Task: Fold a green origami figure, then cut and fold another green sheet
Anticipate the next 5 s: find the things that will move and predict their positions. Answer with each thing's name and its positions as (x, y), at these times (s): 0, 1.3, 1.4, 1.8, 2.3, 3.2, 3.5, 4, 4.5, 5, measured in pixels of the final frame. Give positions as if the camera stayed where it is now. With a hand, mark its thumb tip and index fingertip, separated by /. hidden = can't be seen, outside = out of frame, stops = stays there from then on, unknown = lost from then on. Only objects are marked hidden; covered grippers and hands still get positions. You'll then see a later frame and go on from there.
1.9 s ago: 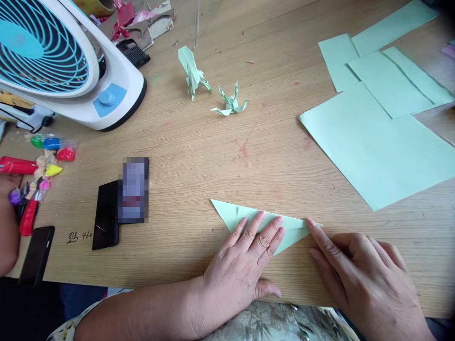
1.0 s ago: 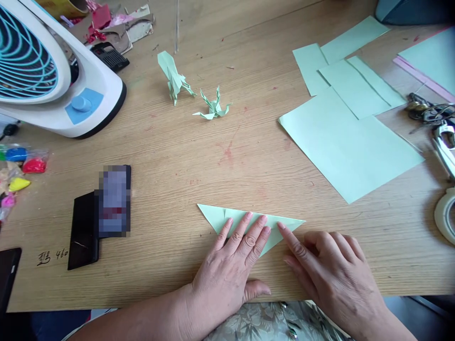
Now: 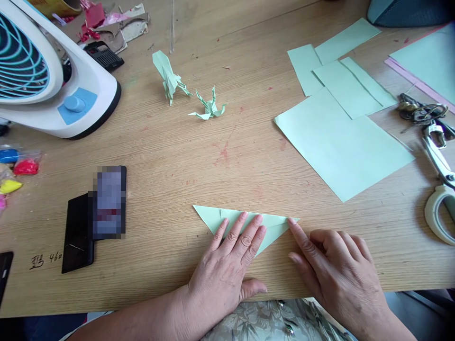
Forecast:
folded green paper triangle: (243, 228) (240, 228) (240, 229) (241, 229) (239, 231) (235, 230) (230, 236) (227, 238) (228, 238) (235, 245)
left hand: (268, 287)/(265, 229) (269, 284)/(264, 227) (270, 284)/(263, 227) (269, 285)/(262, 228) (269, 285)/(262, 229) (282, 301)/(264, 228) (265, 307)/(261, 239) (265, 298)/(260, 236) (255, 293)/(237, 236) (243, 294)/(235, 237)
right hand: (296, 251)/(293, 219) (290, 257)/(279, 230) (288, 256)/(278, 230) (282, 261)/(277, 226) (281, 259)/(270, 228) (281, 261)/(270, 235) (280, 276)/(269, 250) (239, 241)/(214, 219) (244, 233)/(218, 218) (257, 235)/(229, 221)

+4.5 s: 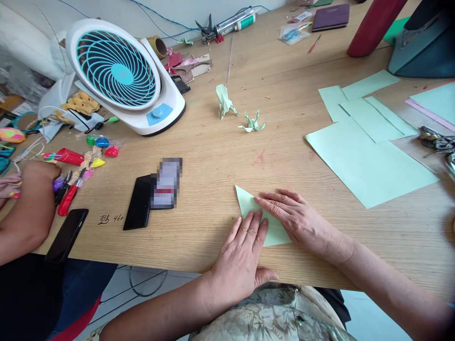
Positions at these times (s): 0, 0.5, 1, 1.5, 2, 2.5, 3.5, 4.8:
folded green paper triangle: (260, 222) (267, 226) (269, 226) (267, 224) (268, 226) (269, 230) (263, 222) (282, 248)
left hand: (279, 276)/(267, 222) (269, 272)/(265, 222) (267, 257)/(268, 215) (252, 233)/(270, 211) (254, 233)/(269, 210) (257, 233)/(270, 208) (254, 200)/(252, 188) (296, 234)/(288, 212)
right hand: (275, 218)/(256, 200) (288, 219)/(266, 203) (298, 258)/(277, 245) (268, 244)/(262, 225) (278, 276)/(271, 254) (295, 312)/(283, 292) (281, 289)/(270, 266) (357, 306)/(334, 283)

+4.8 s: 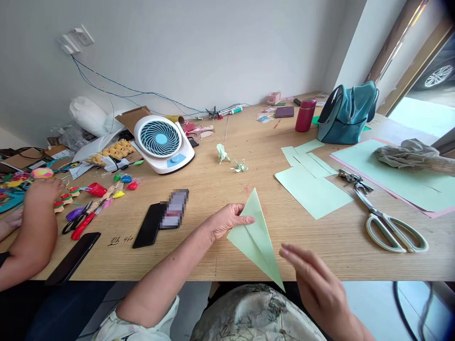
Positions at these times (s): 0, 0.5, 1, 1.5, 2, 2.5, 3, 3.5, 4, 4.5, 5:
folded green paper triangle: (254, 237) (267, 241) (259, 213) (251, 194) (246, 191) (252, 201) (251, 199) (262, 186) (248, 189) (253, 195) (257, 199)
left hand: (258, 222)/(258, 217) (271, 231)/(267, 230) (257, 198)/(248, 207) (244, 185)/(240, 192) (238, 185)/(235, 192) (244, 191)/(244, 198) (240, 190)/(242, 198) (245, 194)/(248, 188) (246, 192)/(251, 192) (247, 194)/(250, 195) (250, 195)/(250, 202)
right hand: (299, 269)/(280, 251) (277, 225)/(281, 243) (264, 223)/(265, 233) (264, 211)/(271, 223) (273, 201)/(281, 214) (252, 201)/(256, 209) (255, 199)/(264, 210) (267, 191)/(268, 192) (255, 207)/(246, 192) (261, 192)/(260, 192) (262, 193)/(265, 199)

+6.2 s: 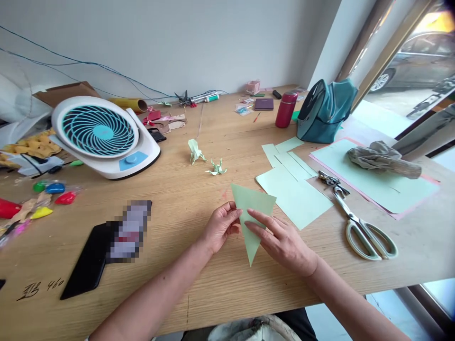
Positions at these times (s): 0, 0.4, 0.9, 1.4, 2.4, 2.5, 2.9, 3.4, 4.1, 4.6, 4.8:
folded green paper triangle: (252, 216) (281, 227) (288, 228) (295, 219) (277, 229) (278, 233) (276, 229) (294, 243) (310, 264) (313, 269) (310, 257)
left hand: (245, 211)/(244, 209) (275, 218)/(269, 218) (267, 214)/(264, 201) (263, 211)/(251, 190) (270, 232)/(281, 231) (270, 240)/(287, 236) (272, 226)/(276, 227) (279, 212)/(281, 214) (305, 247)/(299, 235) (295, 254)/(298, 241) (293, 259)/(300, 250)
right hand: (262, 233)/(246, 224) (288, 251)/(271, 234) (296, 252)/(279, 233) (309, 225)/(303, 223) (303, 230)/(299, 219) (306, 229)/(302, 214) (302, 237)/(311, 213) (296, 249)/(289, 234) (311, 281)/(294, 265) (318, 286)/(301, 269) (315, 276)/(307, 270)

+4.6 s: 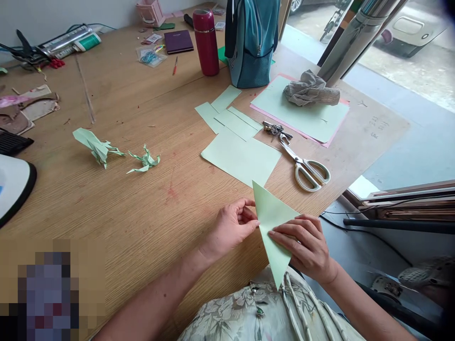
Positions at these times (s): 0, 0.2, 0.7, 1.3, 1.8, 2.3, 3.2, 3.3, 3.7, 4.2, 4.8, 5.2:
folded green paper triangle: (277, 229) (272, 219) (270, 222) (268, 222) (268, 223) (267, 227) (244, 235) (242, 236) (234, 242) (239, 256) (241, 260) (235, 246)
left hand: (260, 223)/(260, 208) (259, 228)/(264, 216) (260, 221)/(268, 218) (263, 219)/(265, 221) (263, 220)/(267, 224) (262, 219)/(264, 229) (243, 229)/(239, 235) (240, 229)/(237, 233) (230, 232)/(232, 241) (231, 240)/(222, 259) (235, 243)/(226, 261) (230, 234)/(235, 234)
right hand: (283, 242)/(267, 237) (279, 234)/(272, 235) (267, 227)/(273, 232) (265, 227)/(269, 225) (264, 229)/(268, 226) (263, 227)/(282, 238) (241, 235)/(261, 240) (239, 236)/(259, 240) (234, 240)/(252, 246) (225, 235)/(230, 234) (222, 246)/(235, 238) (232, 220)/(240, 221)

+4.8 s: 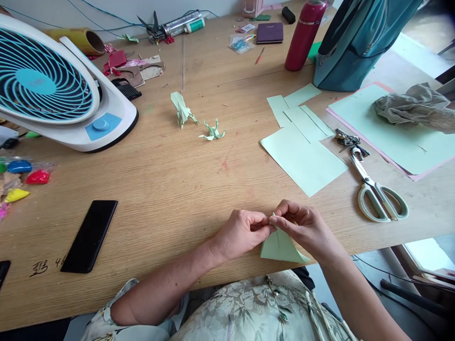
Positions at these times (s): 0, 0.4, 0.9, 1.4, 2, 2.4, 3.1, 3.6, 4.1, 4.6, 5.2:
folded green paper triangle: (279, 243) (277, 229) (270, 225) (269, 228) (267, 225) (265, 226) (266, 226) (267, 220) (266, 220) (264, 219) (262, 215)
left hand: (275, 228)/(260, 239) (275, 217)/(277, 220) (268, 218)/(272, 224) (269, 222)/(271, 228) (268, 218)/(270, 226) (268, 219)/(268, 227) (267, 219)/(270, 226) (272, 219)/(281, 220) (269, 217)/(269, 219) (263, 215)/(264, 219) (257, 207)/(259, 211)
right hand: (271, 221)/(278, 223) (285, 204)/(289, 210) (290, 214)/(293, 219) (289, 218)/(295, 224) (287, 215)/(294, 220) (287, 216)/(292, 221) (288, 215)/(293, 219) (282, 222)/(286, 227) (288, 222)/(292, 228) (286, 221)/(289, 226) (284, 215)/(290, 222)

